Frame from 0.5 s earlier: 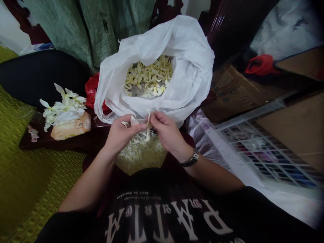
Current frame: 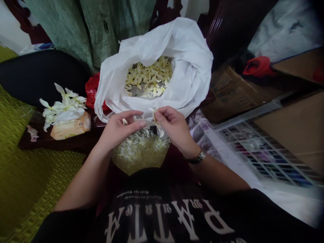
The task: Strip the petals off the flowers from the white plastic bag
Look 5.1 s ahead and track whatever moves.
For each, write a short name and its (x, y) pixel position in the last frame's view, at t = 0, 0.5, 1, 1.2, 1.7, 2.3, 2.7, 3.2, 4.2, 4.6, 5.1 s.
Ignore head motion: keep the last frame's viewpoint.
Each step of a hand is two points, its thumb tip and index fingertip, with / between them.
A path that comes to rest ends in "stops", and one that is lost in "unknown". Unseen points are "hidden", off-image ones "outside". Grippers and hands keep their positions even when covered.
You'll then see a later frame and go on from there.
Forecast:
white flower: (157, 125) (146, 128) (145, 126) (144, 124) (127, 129) (147, 128) (146, 128) (143, 128) (142, 122) (118, 129) (136, 126)
left hand: (147, 125)/(144, 115) (149, 117)/(146, 121) (147, 117)/(135, 124) (141, 114)/(130, 123) (131, 114)/(127, 116) (151, 118)/(147, 121) (149, 117)/(142, 125) (150, 120)/(141, 126) (137, 113)/(135, 122) (124, 105)/(127, 117) (137, 112)/(142, 115)
right hand: (155, 112)/(156, 117) (147, 120)/(149, 119) (143, 123)/(145, 123) (150, 116)/(151, 116) (178, 99)/(177, 102) (147, 121)/(149, 123) (146, 120)/(148, 123) (145, 121)/(148, 119) (147, 126)/(149, 125) (150, 124)/(151, 116) (142, 124)/(146, 125)

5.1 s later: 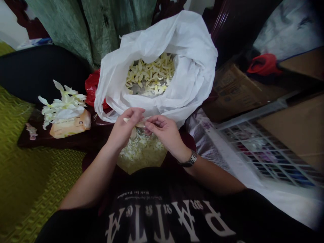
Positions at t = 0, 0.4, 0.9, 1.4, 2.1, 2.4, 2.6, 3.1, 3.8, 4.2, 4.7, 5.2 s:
white flower: (137, 126) (135, 124) (136, 124) (128, 123) (143, 127) (141, 127) (140, 129) (136, 121) (147, 126) (145, 127) (144, 130) (134, 125)
left hand: (138, 111)/(143, 113) (140, 118)/(136, 121) (148, 124)/(137, 125) (133, 115)/(126, 120) (144, 121)/(143, 121) (143, 123)/(137, 126) (145, 123)/(134, 124) (137, 118)/(128, 121) (145, 122)/(144, 121) (147, 124)/(135, 127) (153, 133)/(138, 133) (137, 123)/(129, 123)
right hand: (144, 123)/(147, 124) (146, 122)/(148, 121) (142, 123)/(142, 121) (178, 102)/(173, 109) (145, 123)/(146, 122) (143, 127)/(144, 124) (142, 128)/(142, 123) (164, 108)/(164, 110) (144, 126)/(143, 123) (147, 123)/(144, 120) (147, 119)/(148, 123) (168, 117)/(168, 111)

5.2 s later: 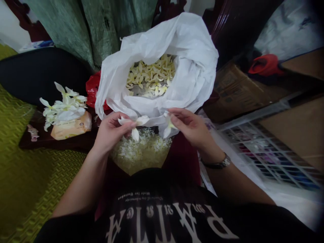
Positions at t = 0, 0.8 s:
white flower: (135, 126) (146, 117)
left hand: (137, 125)/(129, 124) (145, 117)/(135, 123)
right hand: (169, 118)/(168, 112) (146, 119)/(145, 118)

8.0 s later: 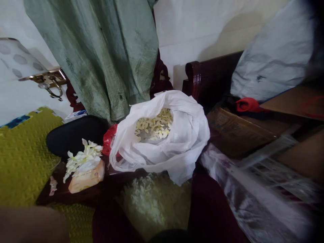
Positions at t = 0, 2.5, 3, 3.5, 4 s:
white flower: hidden hidden hidden (164, 131) (161, 166)

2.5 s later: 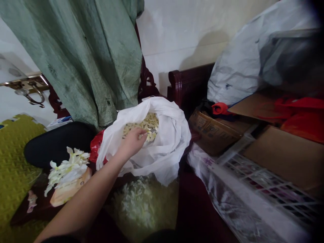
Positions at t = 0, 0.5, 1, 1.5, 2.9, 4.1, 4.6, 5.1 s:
white flower: hidden hidden (149, 136) (145, 170) hidden (147, 162) (142, 170) (142, 175)
left hand: (146, 134)/(147, 135) (152, 127)/(150, 125) (149, 131)/(145, 139) (143, 161)/(140, 170) (152, 158)/(150, 136) (145, 163)/(144, 166) (143, 164)/(146, 165) (144, 167)/(142, 171)

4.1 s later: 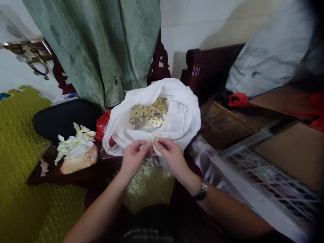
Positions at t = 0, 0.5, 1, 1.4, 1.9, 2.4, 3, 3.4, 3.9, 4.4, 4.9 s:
white flower: (154, 144) (149, 150) (148, 155) (148, 154) (147, 153) (148, 153) (148, 152) (152, 150) (152, 152) (142, 149) (144, 159)
white petal layer: hidden hidden hidden hidden hidden hidden hidden hidden hidden (177, 138) (159, 150)
left hand: (153, 144)/(151, 147) (150, 145)/(153, 147) (151, 148)/(148, 151) (154, 150)/(152, 154) (154, 149)/(153, 153) (155, 149)/(152, 153) (156, 149)/(149, 150) (152, 147)/(147, 149) (153, 149)/(148, 152) (141, 143)/(134, 148) (153, 153)/(144, 153)
right hand: (154, 143)/(153, 142) (151, 150)/(147, 148) (150, 155)/(149, 159) (149, 155)/(150, 159) (150, 155)/(150, 158) (148, 156)/(151, 162) (150, 154)/(152, 161) (154, 149)/(152, 151) (154, 150)/(153, 151) (177, 134)/(174, 136) (160, 148)/(159, 148)

